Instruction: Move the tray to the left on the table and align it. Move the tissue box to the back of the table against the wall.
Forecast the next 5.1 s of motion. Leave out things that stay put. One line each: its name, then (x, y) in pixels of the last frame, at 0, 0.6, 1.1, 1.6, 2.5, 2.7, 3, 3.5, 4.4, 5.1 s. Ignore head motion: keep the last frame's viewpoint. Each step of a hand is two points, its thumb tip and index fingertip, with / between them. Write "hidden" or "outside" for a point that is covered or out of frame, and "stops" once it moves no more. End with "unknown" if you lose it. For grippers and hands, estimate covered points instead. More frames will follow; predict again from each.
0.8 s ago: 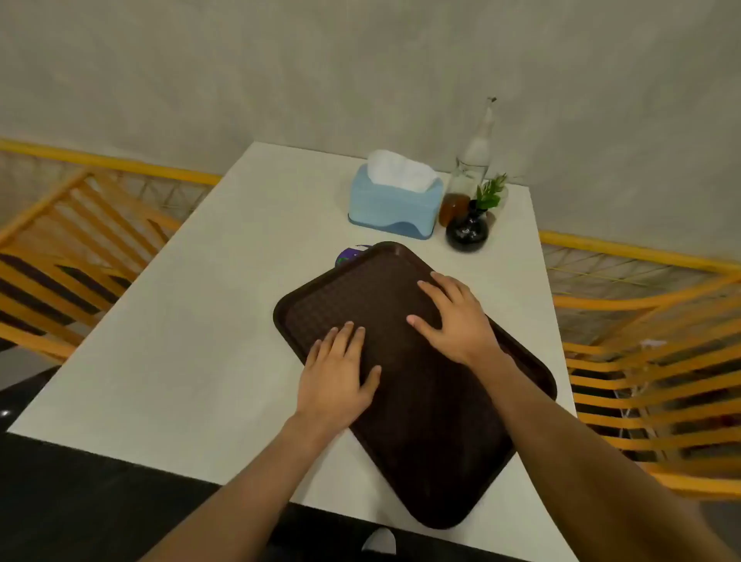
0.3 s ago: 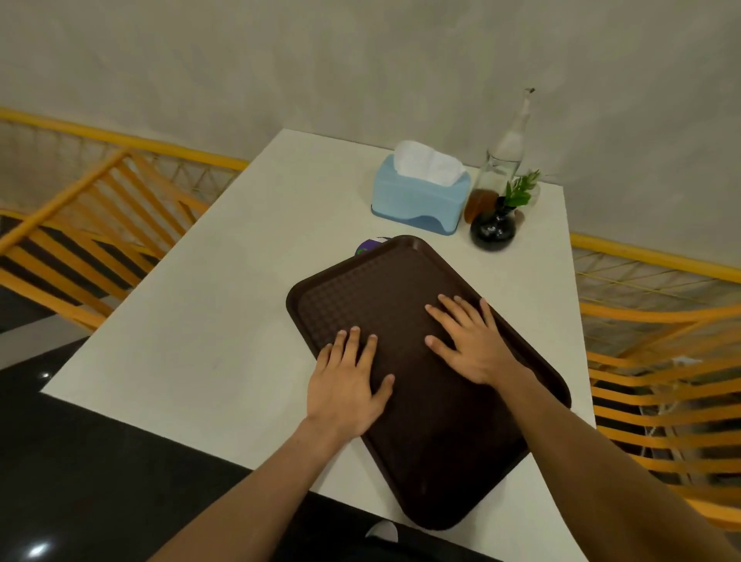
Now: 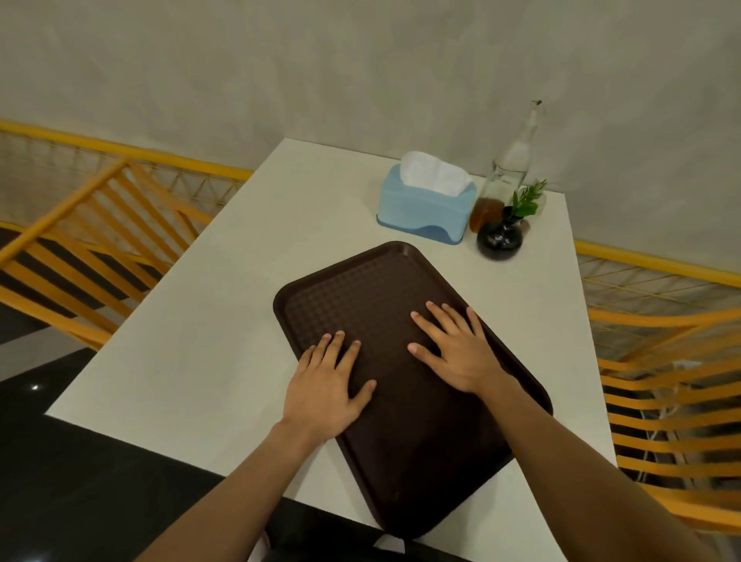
dark brown plastic tray: (406, 371) (318, 351) (273, 342) (265, 315) (248, 295) (239, 305) (242, 301) (248, 297) (252, 276) (252, 276)
left hand: (375, 377)/(356, 340) (279, 353)/(272, 324) (222, 340)/(229, 309) (218, 304)/(226, 277) (180, 268)/(185, 244) (173, 276)/(179, 250) (175, 274)/(181, 248) (183, 271)/(187, 245) (192, 241)/(197, 222) (386, 219)/(368, 185)
right hand: (414, 342)/(415, 310) (333, 330)/(355, 305) (342, 330)/(370, 305) (330, 310)/(358, 286) (307, 300)/(340, 282) (300, 314)/(336, 291) (301, 312)/(336, 290) (306, 307)/(340, 285) (319, 286)/(359, 274) (435, 219)/(465, 197)

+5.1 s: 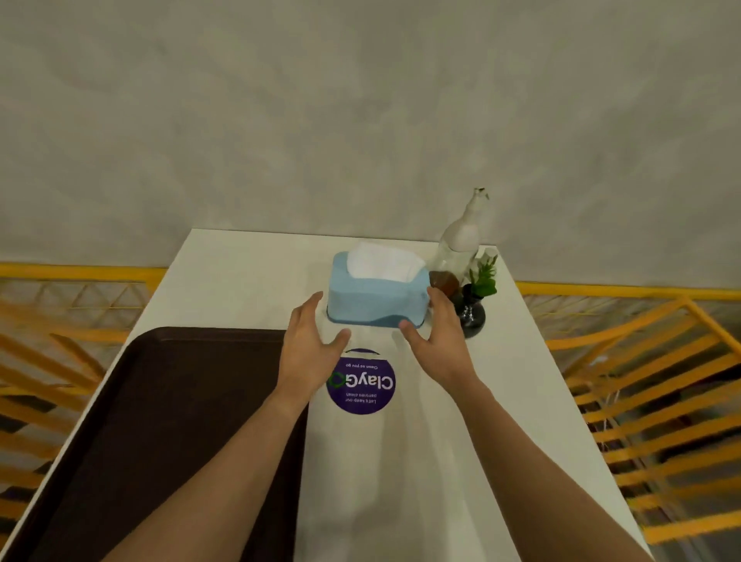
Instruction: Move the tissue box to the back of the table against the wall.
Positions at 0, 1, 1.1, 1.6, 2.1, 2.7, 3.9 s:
light blue tissue box: (377, 289) (375, 287) (372, 285) (285, 266) (203, 263) (207, 264) (228, 231)
left hand: (349, 330)/(318, 293) (355, 305)/(336, 276) (352, 304)/(332, 274) (254, 283)/(232, 251) (165, 282)/(150, 250) (181, 286)/(153, 252) (198, 256)/(179, 233)
right hand: (402, 319)/(426, 288) (405, 318)/(418, 295) (402, 316)/(414, 295) (316, 295)/(336, 274) (230, 290)/(259, 265) (230, 286)/(251, 263) (258, 255)/(271, 255)

